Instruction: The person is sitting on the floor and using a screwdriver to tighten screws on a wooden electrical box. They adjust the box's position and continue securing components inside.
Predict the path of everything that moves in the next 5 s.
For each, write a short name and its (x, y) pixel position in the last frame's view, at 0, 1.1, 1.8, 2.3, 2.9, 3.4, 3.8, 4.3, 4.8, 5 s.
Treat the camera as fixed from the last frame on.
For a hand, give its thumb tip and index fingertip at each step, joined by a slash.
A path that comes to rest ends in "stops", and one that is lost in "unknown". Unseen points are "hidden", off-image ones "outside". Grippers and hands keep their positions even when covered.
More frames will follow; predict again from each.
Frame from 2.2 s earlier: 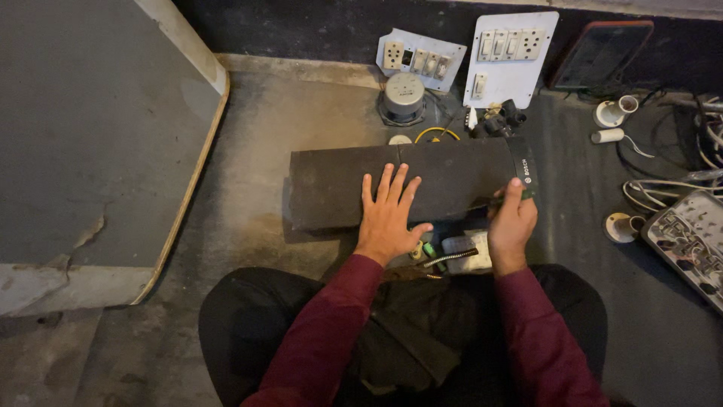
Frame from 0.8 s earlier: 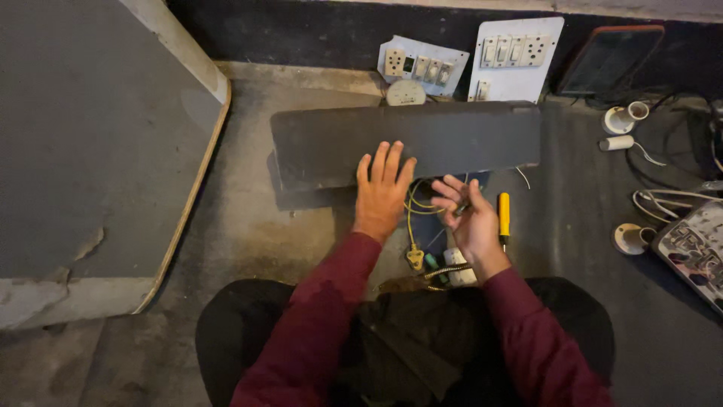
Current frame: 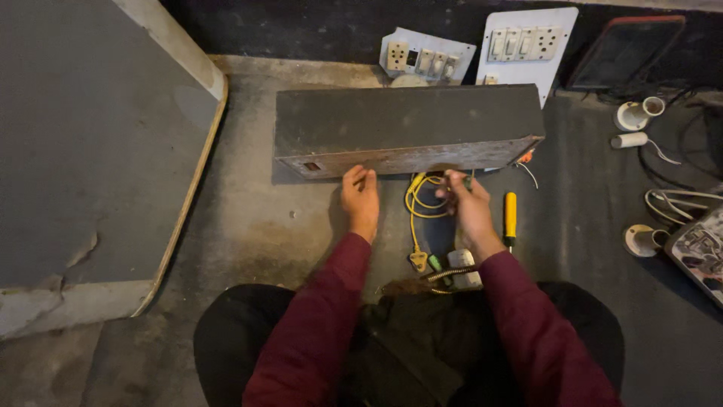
black wooden speaker box: (407, 130) (407, 130) (407, 130) (407, 130) (407, 130) (407, 130) (415, 135) (413, 161) (406, 190) (409, 186)
green-handled screwdriver: (468, 182) (444, 197) (441, 195) (444, 189) (438, 191) (446, 189) (412, 186) (410, 204) (419, 214) (417, 215)
left hand: (372, 173)/(363, 166) (412, 198)/(404, 195) (394, 171)/(396, 174) (393, 176)/(396, 177) (390, 176)/(394, 177) (387, 167)/(391, 170) (373, 153)/(392, 168) (381, 200)/(400, 209) (397, 232)/(404, 230) (399, 229)/(403, 233)
right hand: (456, 174)/(446, 174) (429, 194)/(428, 204) (428, 192)/(425, 199) (432, 184)/(426, 191) (426, 190)/(428, 181) (439, 191)/(442, 186) (418, 180)/(422, 147) (422, 203)/(429, 198) (415, 209)/(420, 205) (413, 211)/(417, 200)

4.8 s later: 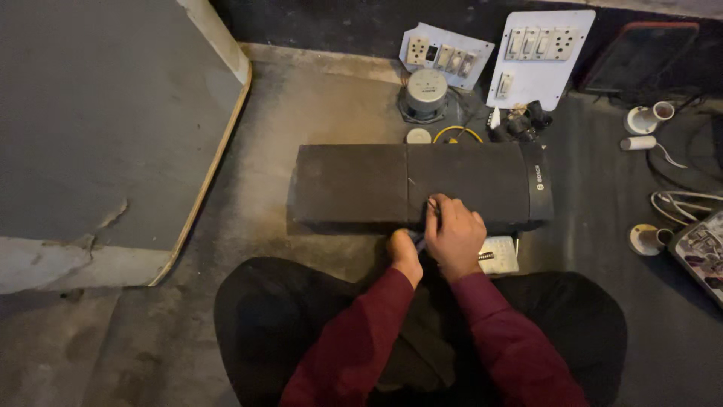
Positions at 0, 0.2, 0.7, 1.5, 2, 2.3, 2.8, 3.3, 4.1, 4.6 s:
black wooden speaker box: (420, 187) (423, 183) (426, 172) (425, 131) (421, 131) (421, 132) (418, 136) stops
green-handled screwdriver: (434, 208) (432, 209) (417, 207) (441, 180) (443, 180) (453, 177) (452, 188) (416, 169) stops
left hand: (408, 230)/(415, 228) (410, 227)/(413, 231) (394, 189)/(406, 202) (390, 158)/(391, 145) (399, 173)/(400, 165) (404, 176)/(406, 169) (409, 172)/(405, 167) (402, 163)/(399, 157) stops
right hand: (430, 203)/(435, 200) (428, 205)/(432, 194) (427, 203)/(429, 184) (448, 181)/(452, 156) (450, 181)/(451, 161) (459, 176)/(460, 162) (460, 177)/(458, 169) (421, 184)/(424, 171) (422, 179)/(422, 172) (422, 177)/(424, 173)

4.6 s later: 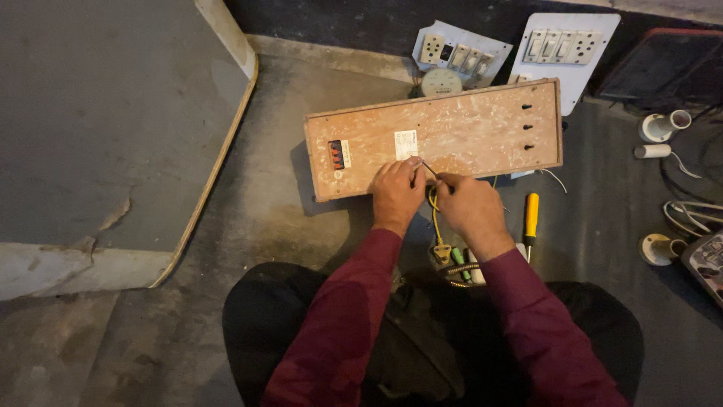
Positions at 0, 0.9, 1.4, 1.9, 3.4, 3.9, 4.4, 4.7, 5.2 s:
green-handled screwdriver: (433, 172) (429, 158) (434, 158) (457, 157) (433, 151) (436, 156) (431, 153) (449, 141) (435, 147)
left hand: (421, 168)/(418, 160) (421, 168)/(409, 168) (423, 164)/(416, 159) (424, 165)/(425, 163) (420, 159)/(422, 152) (426, 158)/(428, 154) (434, 161)/(422, 159) (433, 153)/(428, 150) (436, 153)/(427, 146)
right hand: (440, 182)/(441, 178) (443, 152)/(455, 149) (456, 167)/(463, 167) (442, 150)/(456, 146) (433, 164)/(432, 137) (441, 167)/(434, 147) (452, 161)/(435, 151) (444, 142)/(445, 127) (440, 147)/(435, 137)

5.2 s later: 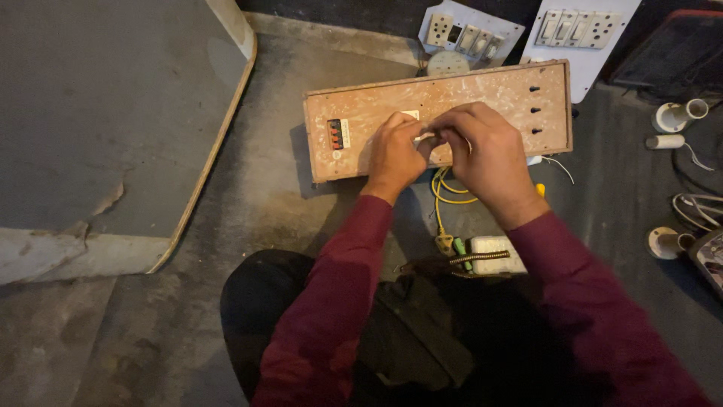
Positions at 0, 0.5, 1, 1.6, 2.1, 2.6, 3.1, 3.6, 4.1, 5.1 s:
left hand: (439, 140)/(429, 131) (438, 144)/(437, 126) (441, 138)/(438, 123) (441, 138)/(435, 122) (435, 135)/(427, 121) (438, 136)/(430, 124) (439, 142)/(439, 126) (441, 142)/(440, 129) (445, 145)/(448, 130) (437, 139)/(443, 125)
right hand: (443, 131)/(438, 122) (438, 138)/(432, 107) (440, 137)/(433, 120) (434, 139)/(444, 119) (442, 134)/(442, 117) (445, 131)/(446, 109) (441, 137)/(441, 119) (446, 137)/(447, 120) (450, 142)/(441, 125) (451, 145)/(453, 118)

